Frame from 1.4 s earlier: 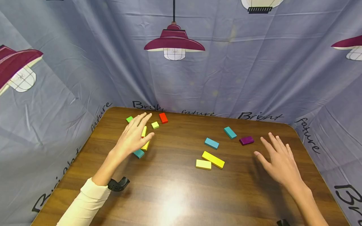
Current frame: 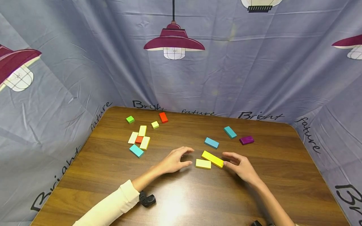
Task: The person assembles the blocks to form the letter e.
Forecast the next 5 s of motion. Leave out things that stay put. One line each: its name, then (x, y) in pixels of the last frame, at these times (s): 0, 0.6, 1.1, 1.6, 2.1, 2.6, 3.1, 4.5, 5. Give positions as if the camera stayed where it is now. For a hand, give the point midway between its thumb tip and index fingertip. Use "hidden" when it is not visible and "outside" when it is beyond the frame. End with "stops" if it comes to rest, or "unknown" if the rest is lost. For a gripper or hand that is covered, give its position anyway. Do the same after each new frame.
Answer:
pale yellow block: (204, 164) (204, 164) (202, 164) (194, 155) stops
left hand: (196, 157) (206, 166) (206, 165) (197, 157) stops
right hand: (227, 159) (219, 161) (219, 161) (219, 162) (219, 163) (219, 163) (216, 161) stops

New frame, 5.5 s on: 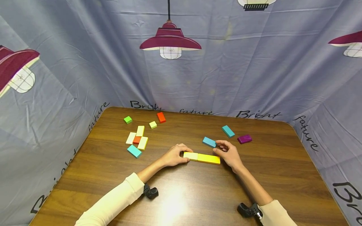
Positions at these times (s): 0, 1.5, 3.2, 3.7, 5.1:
light blue block: (210, 142) (210, 142) (218, 150) stops
right hand: (219, 147) (216, 143) (225, 152) stops

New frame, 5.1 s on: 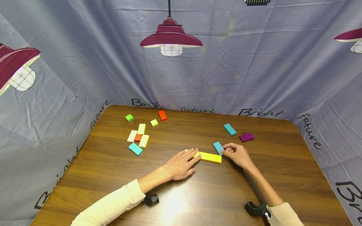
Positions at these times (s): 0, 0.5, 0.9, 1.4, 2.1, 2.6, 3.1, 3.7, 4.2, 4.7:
purple block: (247, 137) (247, 137) (247, 137) (247, 137) (247, 138) (245, 139) (241, 141) (222, 134) (210, 134) (209, 134)
right hand: (226, 150) (226, 151) (226, 150) (238, 143) (251, 137) (252, 140) (249, 143) (230, 135) (217, 135) (217, 136)

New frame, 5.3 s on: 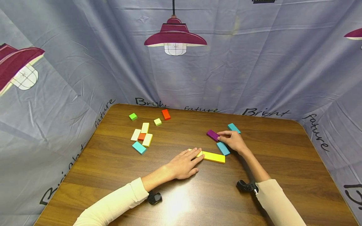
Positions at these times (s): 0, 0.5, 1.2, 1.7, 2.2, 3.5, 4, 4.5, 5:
teal block: (234, 129) (234, 129) (234, 129) (234, 129) (234, 129) (234, 129) (230, 128) (214, 124) (203, 126)
right hand: (222, 137) (222, 137) (222, 138) (222, 138) (222, 138) (240, 132) (237, 130) (221, 124) (210, 126)

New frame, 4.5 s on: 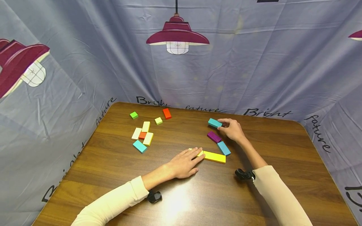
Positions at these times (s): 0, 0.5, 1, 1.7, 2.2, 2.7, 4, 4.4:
teal block: (215, 124) (204, 126) (201, 129) stops
right hand: (222, 124) (211, 126) (208, 129) stops

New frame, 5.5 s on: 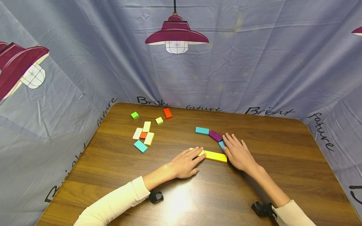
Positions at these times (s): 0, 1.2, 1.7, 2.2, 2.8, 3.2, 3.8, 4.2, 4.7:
pale yellow block: (149, 139) (149, 139) (149, 139) (149, 139) (149, 139) (155, 137) (176, 138) (184, 137) (186, 135)

